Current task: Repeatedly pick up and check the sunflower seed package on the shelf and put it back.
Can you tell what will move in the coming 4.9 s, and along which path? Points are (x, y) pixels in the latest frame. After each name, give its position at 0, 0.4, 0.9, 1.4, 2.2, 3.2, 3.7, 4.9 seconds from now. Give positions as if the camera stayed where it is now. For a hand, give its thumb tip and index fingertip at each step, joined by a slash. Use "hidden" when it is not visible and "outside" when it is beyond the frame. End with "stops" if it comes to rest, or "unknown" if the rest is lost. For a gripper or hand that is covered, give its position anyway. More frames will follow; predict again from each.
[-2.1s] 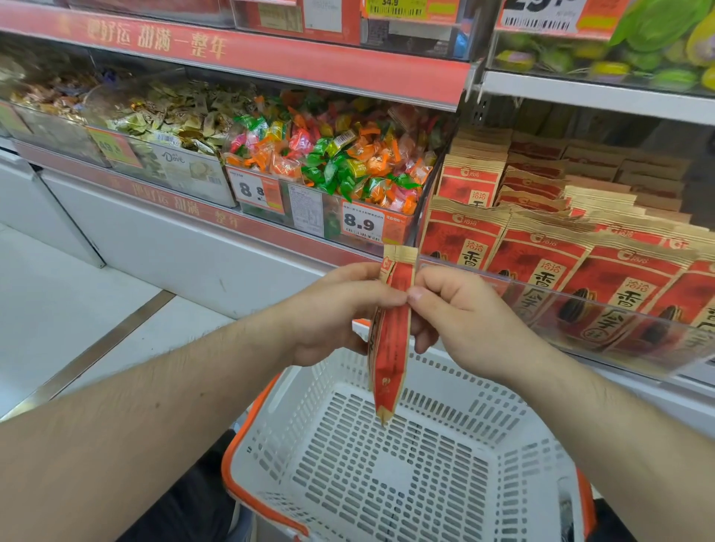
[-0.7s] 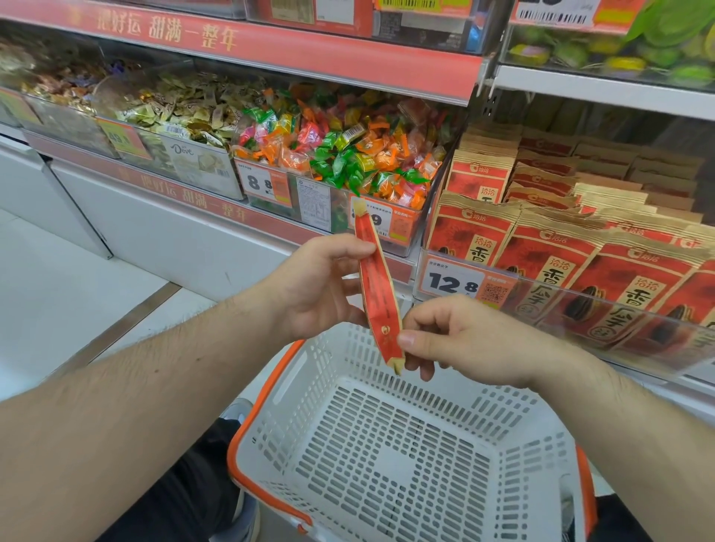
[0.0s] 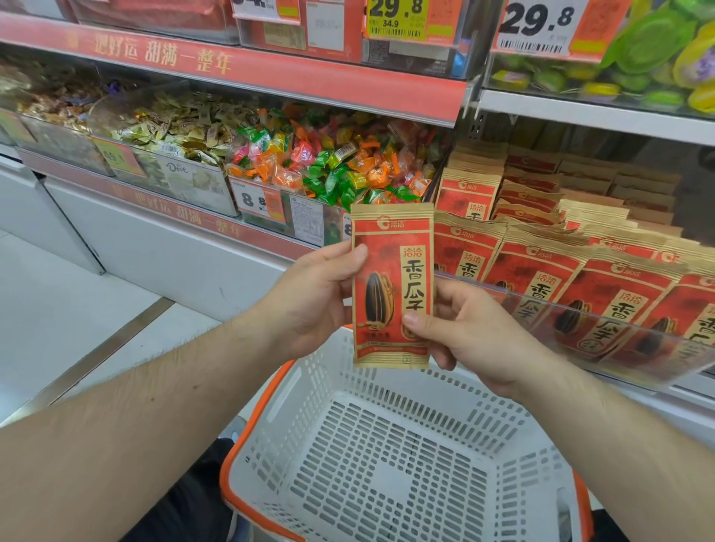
red and tan sunflower seed packet: (392, 286) (416, 307) (500, 263) (573, 120) (470, 207) (459, 209) (485, 171) (403, 331)
left hand: (370, 254)/(386, 253) (405, 265)/(417, 272) (409, 206)/(422, 194) (431, 235)/(445, 220) (442, 234)/(453, 228) (438, 234)/(447, 218) (440, 231)/(451, 214) (383, 288)/(388, 278)
right hand: (401, 315)/(396, 304) (425, 304)/(421, 295) (533, 275)/(511, 266) (575, 150)/(584, 134) (482, 179)/(481, 165) (464, 223)/(466, 195) (518, 130)/(512, 146) (428, 268)/(426, 277)

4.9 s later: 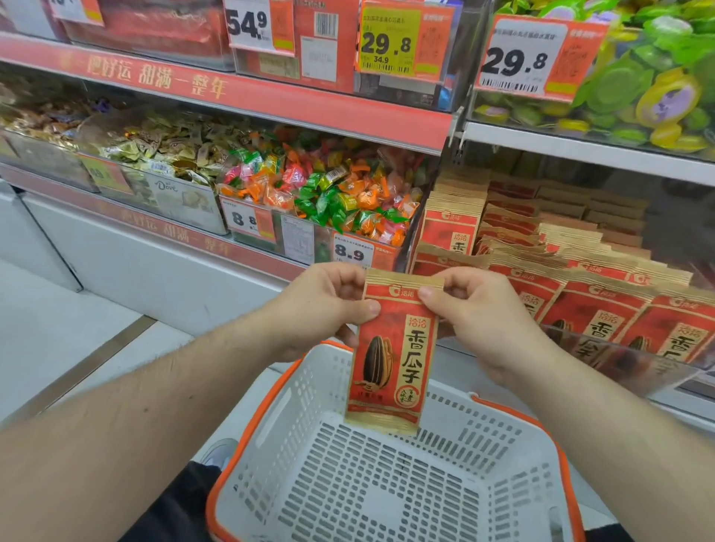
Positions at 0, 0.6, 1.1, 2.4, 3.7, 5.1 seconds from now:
red and tan sunflower seed packet: (394, 351) (420, 344) (420, 345) (410, 288) (401, 352) (393, 320)
left hand: (375, 307)/(380, 299) (395, 308)/(415, 308) (388, 292)/(406, 299) (392, 288)/(406, 288) (415, 368)/(411, 310) (388, 278)/(389, 293)
right hand: (418, 288)/(417, 298) (454, 297)/(438, 310) (447, 294)/(432, 321) (433, 368)/(412, 327) (422, 317)/(420, 335) (410, 376)/(428, 399)

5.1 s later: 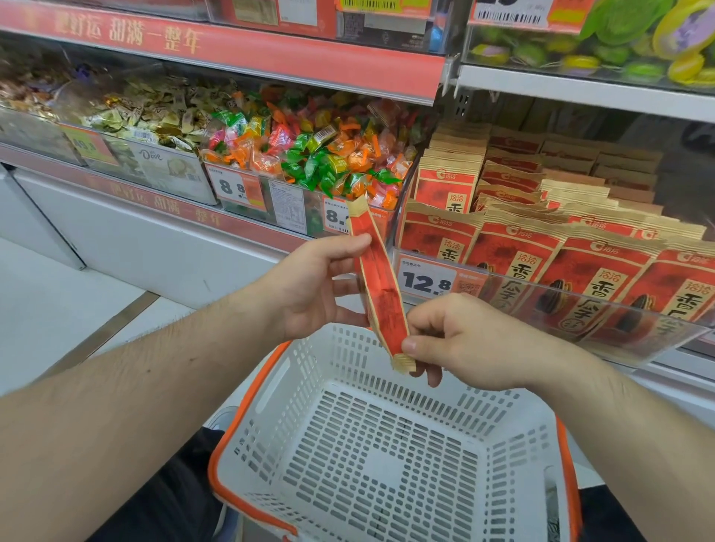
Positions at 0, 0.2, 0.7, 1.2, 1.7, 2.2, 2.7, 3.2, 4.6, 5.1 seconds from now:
red and tan sunflower seed packet: (381, 284) (382, 284) (375, 289) (384, 287) (386, 314) (391, 321) (394, 301) (399, 277) (374, 293) (393, 336)
left hand: (374, 240)/(376, 256) (372, 243)/(377, 256) (376, 248)/(381, 257) (383, 237)/(404, 244) (382, 248)/(408, 266) (364, 231)/(409, 266) (376, 247)/(405, 254) (387, 283)/(407, 257) (394, 291)/(383, 263) (407, 304)/(414, 303)
right hand: (399, 340)/(417, 363) (405, 338)/(416, 364) (393, 329)/(412, 340) (386, 323)/(382, 315) (412, 277)/(407, 287) (424, 271)/(416, 290) (437, 258)/(421, 276) (432, 265)/(422, 284) (401, 289)/(396, 295) (406, 291)/(401, 314)

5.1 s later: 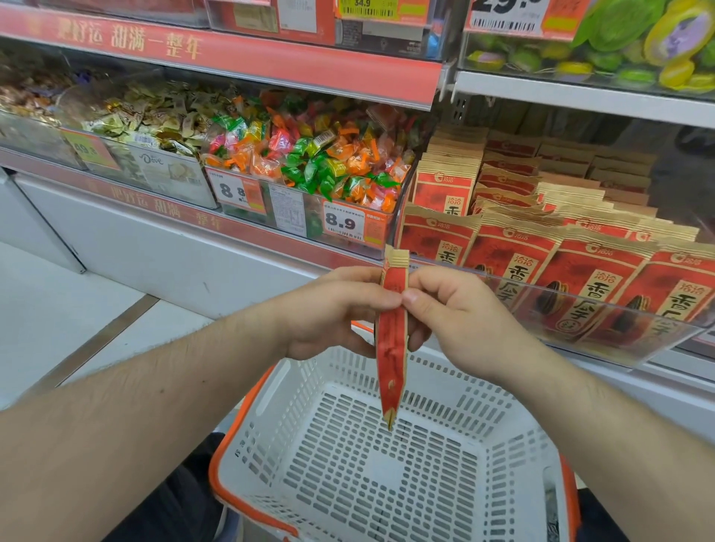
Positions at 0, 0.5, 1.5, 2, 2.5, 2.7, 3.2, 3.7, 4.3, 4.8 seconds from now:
red and tan sunflower seed packet: (392, 338) (392, 346) (383, 301) (374, 295) (389, 288) (401, 310) (393, 302) (388, 295) (419, 273) (488, 255)
left hand: (406, 306)/(412, 305) (410, 309)/(418, 329) (374, 258)/(376, 274) (360, 272)/(396, 247) (363, 240)/(381, 252) (375, 254)/(399, 265) (369, 247)/(397, 256) (355, 238)/(381, 249) (386, 306)/(401, 277) (400, 191)/(418, 194)
right hand: (404, 293)/(400, 315) (403, 290)/(405, 318) (401, 345)/(416, 364) (399, 312)/(406, 296) (400, 304)/(395, 299) (426, 264)/(425, 289) (419, 287)/(414, 294) (409, 315)/(408, 319) (424, 293)/(429, 272) (515, 259)/(505, 254)

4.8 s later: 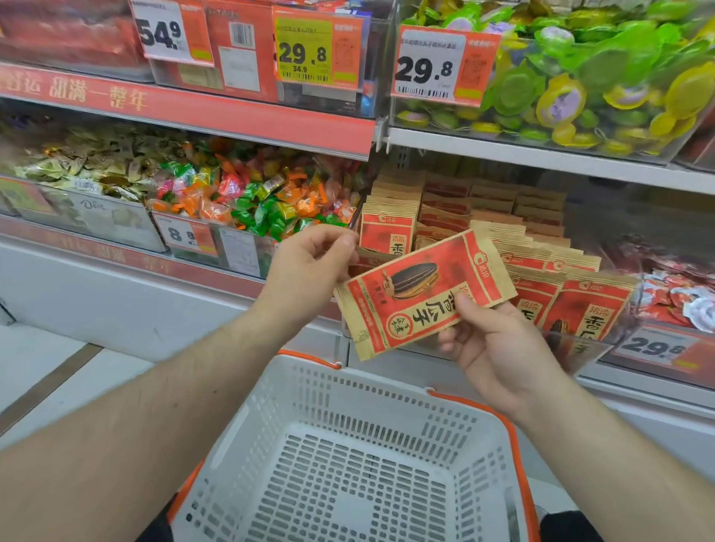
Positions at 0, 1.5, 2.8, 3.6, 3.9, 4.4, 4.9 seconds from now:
red and tan sunflower seed packet: (426, 293) (397, 217) (384, 240) (363, 211) (343, 331) (351, 365) (356, 359)
left hand: (342, 236)/(358, 240) (361, 264)/(371, 256) (353, 265)/(357, 248) (282, 215)/(278, 226) (333, 261)/(354, 271) (334, 292)/(361, 299) (334, 286)/(362, 291)
right hand: (449, 295)/(440, 291) (413, 207)/(409, 209) (385, 215)/(382, 226) (430, 144)/(416, 164) (354, 256)/(353, 275) (385, 287)/(367, 312) (381, 301)/(371, 328)

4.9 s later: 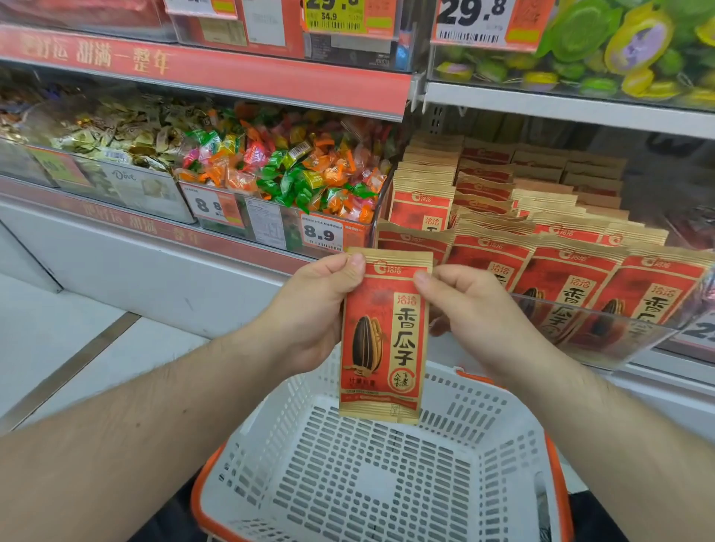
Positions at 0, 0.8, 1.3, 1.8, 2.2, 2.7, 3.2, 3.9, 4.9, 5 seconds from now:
red and tan sunflower seed packet: (385, 334) (386, 300) (389, 280) (385, 280) (371, 292) (382, 351) (383, 365) (369, 320) stops
left hand: (364, 257)/(393, 264) (366, 263)/(384, 266) (374, 293)/(394, 269) (370, 335)/(384, 284) (397, 309)/(378, 274) (400, 330)/(407, 313) (394, 328)/(407, 327) (361, 282)/(369, 298) (372, 292)/(373, 290) (375, 296)/(382, 282)
right hand: (413, 274)/(402, 303) (408, 298)/(400, 315) (408, 348)/(397, 296) (408, 363)/(394, 294) (371, 371)/(377, 315) (397, 306)/(396, 335) (395, 305)/(397, 340) (385, 356)/(402, 382) (408, 304)/(399, 318) (399, 306)/(386, 315)

